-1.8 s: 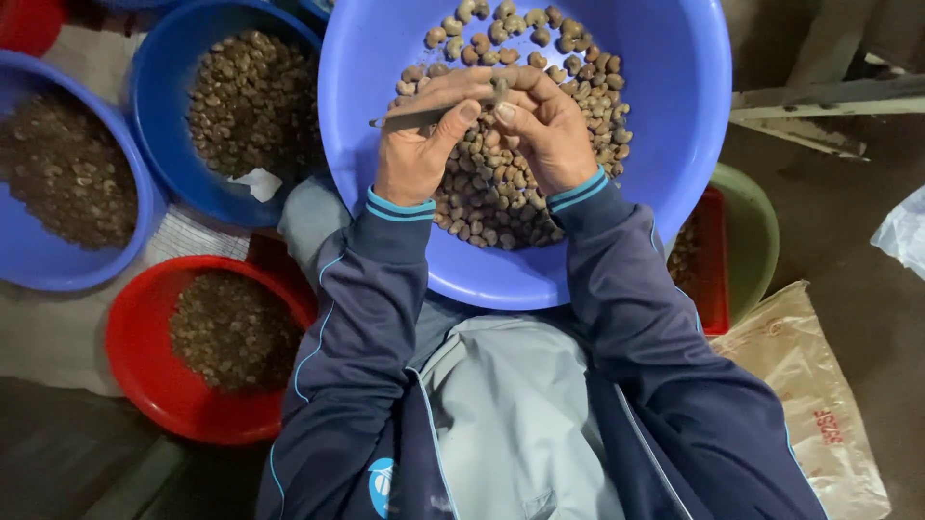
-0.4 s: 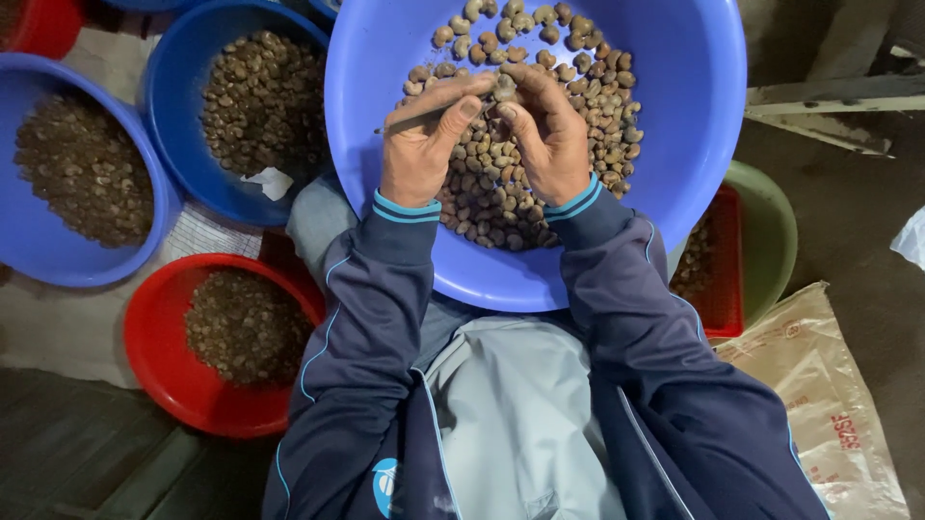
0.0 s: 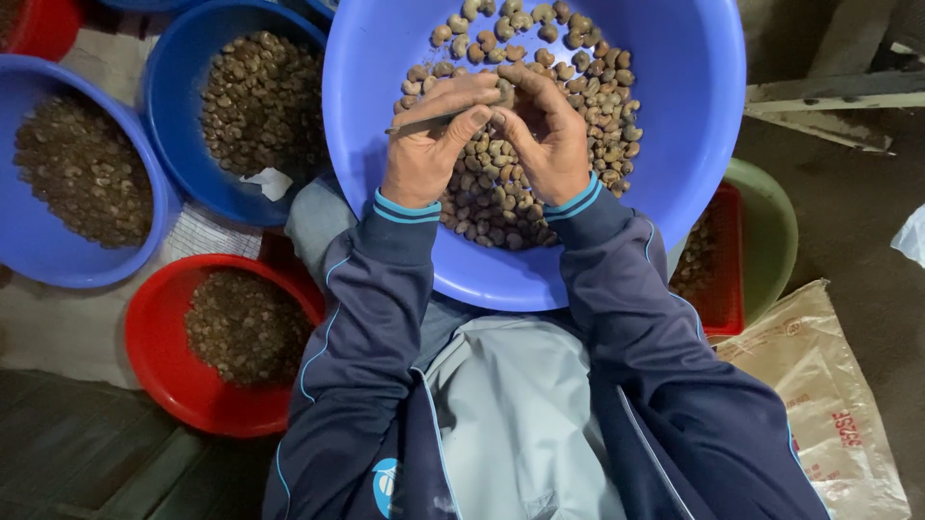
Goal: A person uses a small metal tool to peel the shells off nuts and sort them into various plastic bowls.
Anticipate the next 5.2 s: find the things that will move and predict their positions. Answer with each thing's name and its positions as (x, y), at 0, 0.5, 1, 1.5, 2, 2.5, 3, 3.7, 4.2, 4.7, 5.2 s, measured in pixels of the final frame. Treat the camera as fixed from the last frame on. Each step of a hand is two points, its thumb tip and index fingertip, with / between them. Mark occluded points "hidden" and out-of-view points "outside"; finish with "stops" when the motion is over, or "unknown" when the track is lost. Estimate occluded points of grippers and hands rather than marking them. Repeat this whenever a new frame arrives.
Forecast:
small metal peeling knife: (435, 121) (438, 125) (437, 123) (437, 120) (436, 118) (437, 123) (440, 126) (437, 129) (418, 102) (410, 103) (382, 101)
cashew nut: (503, 94) (502, 101) (502, 107) (501, 100) (498, 97) (504, 99) (507, 99) (512, 99) (636, 132) hidden hidden
left hand: (488, 118)/(492, 99) (492, 121)/(495, 100) (491, 117)/(494, 100) (488, 112)/(492, 91) (488, 114)/(491, 95) (493, 118)/(497, 100) (497, 127)/(504, 106) (493, 121)/(497, 95) (465, 88)/(465, 62) (450, 85)/(450, 62) (421, 81)/(419, 54)
right hand: (492, 116)/(504, 69) (491, 119)/(502, 78) (488, 120)/(504, 80) (489, 121)/(501, 80) (507, 111)/(488, 80) (518, 107)/(493, 81) (527, 103)/(496, 85) (532, 104)/(505, 102) (661, 131)/(661, 98) (741, 246)/(757, 232) (711, 148)/(716, 108)

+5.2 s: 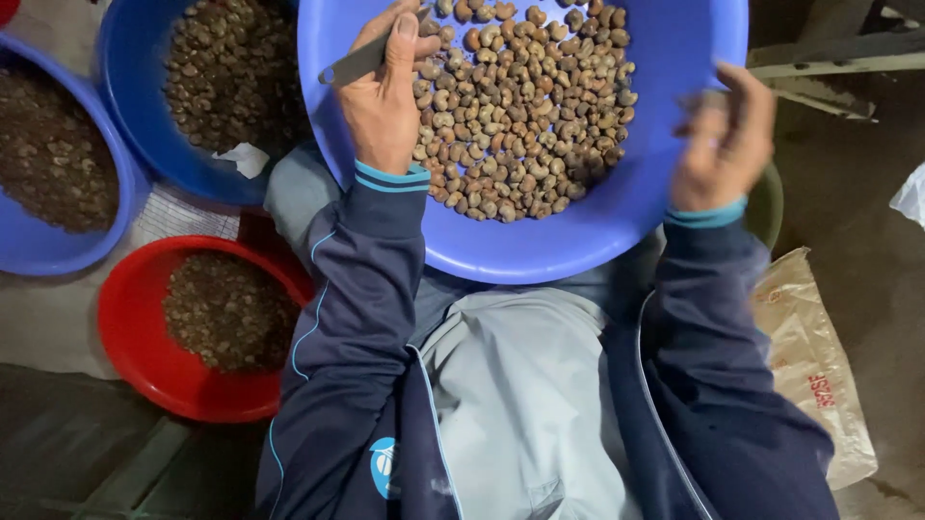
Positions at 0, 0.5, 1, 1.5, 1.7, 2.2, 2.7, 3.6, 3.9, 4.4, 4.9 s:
small metal peeling knife: (369, 58) (342, 47) (346, 50) (350, 50) (352, 49) (372, 51) (416, 74) stops
cashew nut: hidden hidden hidden hidden hidden (460, 30) (489, 32) (479, 47) (487, 45) stops
left hand: (410, 35)/(408, 6) (382, 19)/outside (391, 24)/outside (393, 21)/(395, 1) (391, 22)/outside (415, 26)/(415, 0) (475, 58)/(477, 36) (472, 62)/(475, 39) (468, 56)/(474, 33) (477, 69)/(481, 48) (471, 65)/(476, 48)
right hand: (714, 107)/(720, 63) (421, 111)/(405, 66) (518, 97)/(498, 64) (480, 84)/(472, 63) (439, 59)/(434, 46) (474, 40)/(464, 17) (496, 56)/(499, 22) (480, 67)/(485, 39) (492, 58)/(488, 29) (491, 62)/(482, 20) (500, 55)/(485, 19)

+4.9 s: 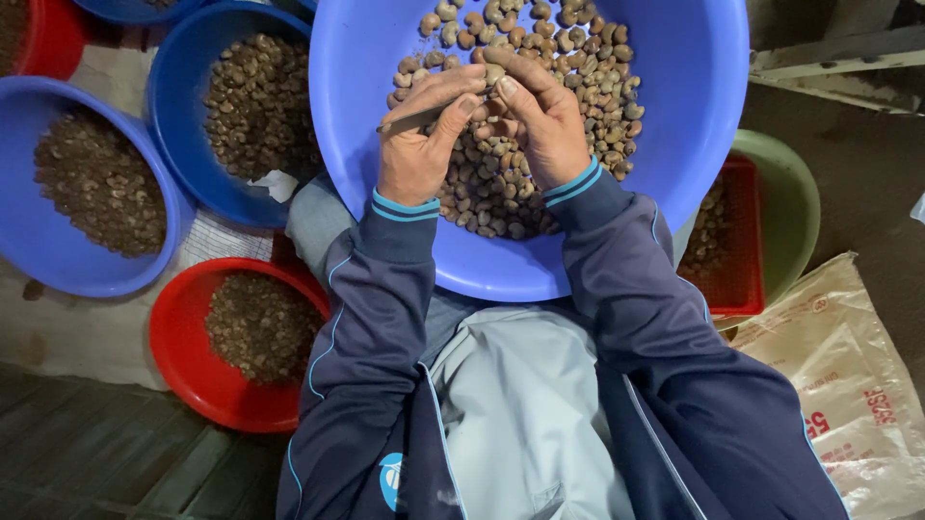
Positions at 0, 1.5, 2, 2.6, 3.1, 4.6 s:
cashew nut: (494, 77) (496, 73) (503, 73) (498, 74) (486, 88) (482, 96)
right hand: (503, 88)/(488, 53) (494, 99)/(485, 58) (516, 81)/(503, 67) (491, 102)/(496, 48) (482, 116)/(483, 61) (470, 117)/(490, 75)

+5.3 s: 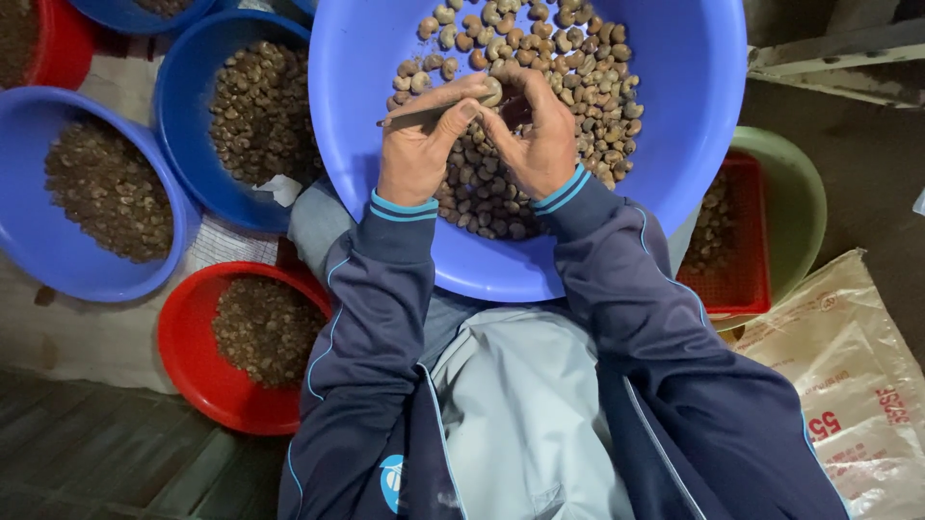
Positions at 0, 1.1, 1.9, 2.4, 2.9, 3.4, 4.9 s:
small metal peeling knife: (425, 116) (425, 115) (419, 122) (423, 121) (401, 109) (391, 108) (391, 110)
left hand: (475, 109)/(478, 88) (477, 106)/(479, 87) (473, 110)/(476, 89) (478, 110)/(478, 87) (447, 87)/(446, 67) (432, 84)/(430, 67) (432, 87)/(433, 68)
right hand: (477, 110)/(498, 70) (485, 117)/(482, 83) (504, 102)/(479, 74) (514, 99)/(489, 72) (800, 169)/(795, 155) (771, 201)/(780, 186) (472, 82)/(470, 80)

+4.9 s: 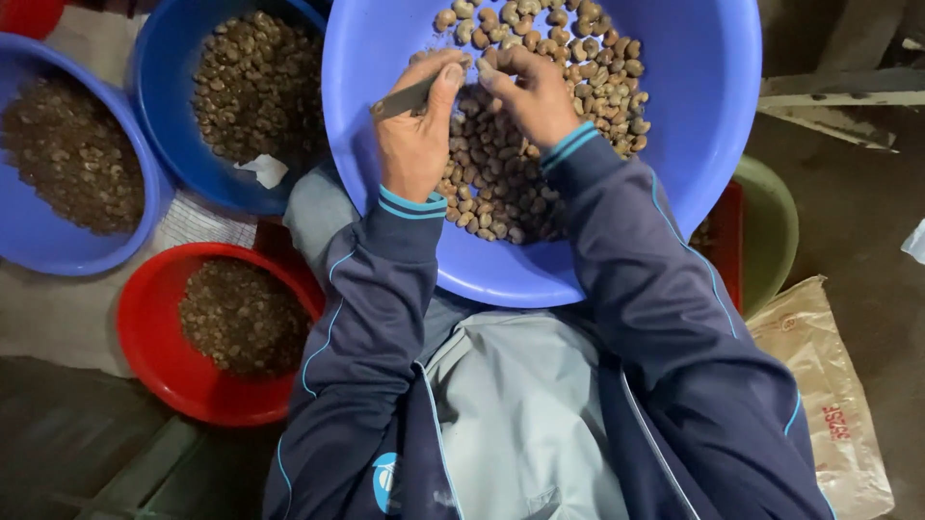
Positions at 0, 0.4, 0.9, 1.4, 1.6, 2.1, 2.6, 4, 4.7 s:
small metal peeling knife: (412, 97) (423, 101) (431, 106) stops
cashew nut: (487, 62) (494, 76) (498, 84) (499, 83) (499, 86) (504, 86) (511, 80) (501, 92) (502, 95)
left hand: (457, 76)/(458, 58) (475, 83)/(480, 61) (484, 93)/(487, 71) (488, 96)/(492, 77) (488, 97)/(494, 77) stops
right hand: (485, 77)/(483, 76) (500, 92)/(499, 73) (501, 101)/(504, 85) (506, 97)/(498, 61) (519, 86)/(500, 59) (513, 104)/(506, 68) (522, 103)/(521, 65) (489, 108)/(510, 74) (488, 110)/(509, 80)

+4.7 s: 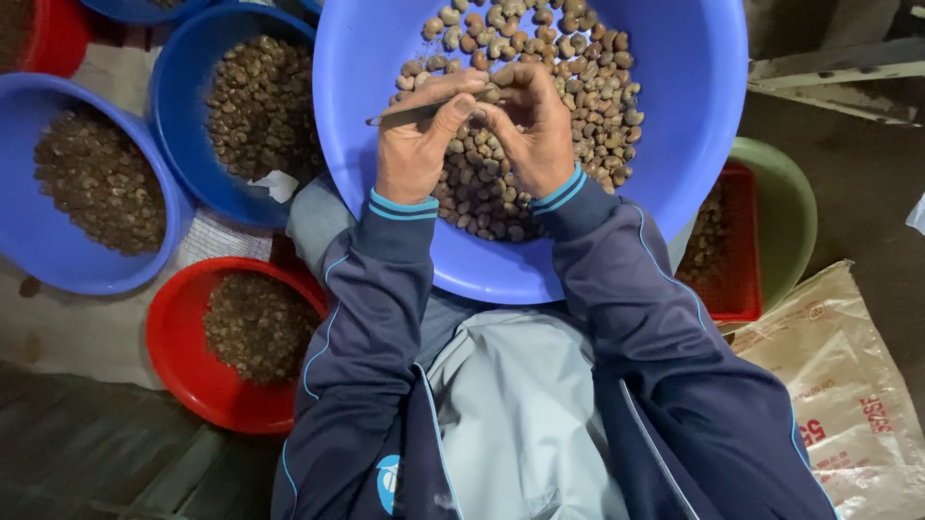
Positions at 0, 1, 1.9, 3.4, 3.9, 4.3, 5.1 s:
small metal peeling knife: (416, 114) (479, 93) (387, 88) hidden (437, 168) (416, 205) (446, 179)
cashew nut: (487, 95) (509, 118) (767, 211) hidden hidden hidden hidden
left hand: (470, 104)/(475, 84) (510, 100)/(520, 86) (429, 67)/(429, 49) (574, 100)/(574, 69) (463, 153)/(449, 131) (443, 180)/(441, 153) (481, 159)/(481, 135)
right hand: (474, 110)/(494, 80) (498, 131)/(517, 108) (756, 208)/(772, 205) (568, 131)/(569, 118) (578, 159)/(571, 151) (553, 161)/(547, 140) (519, 126)/(510, 112)

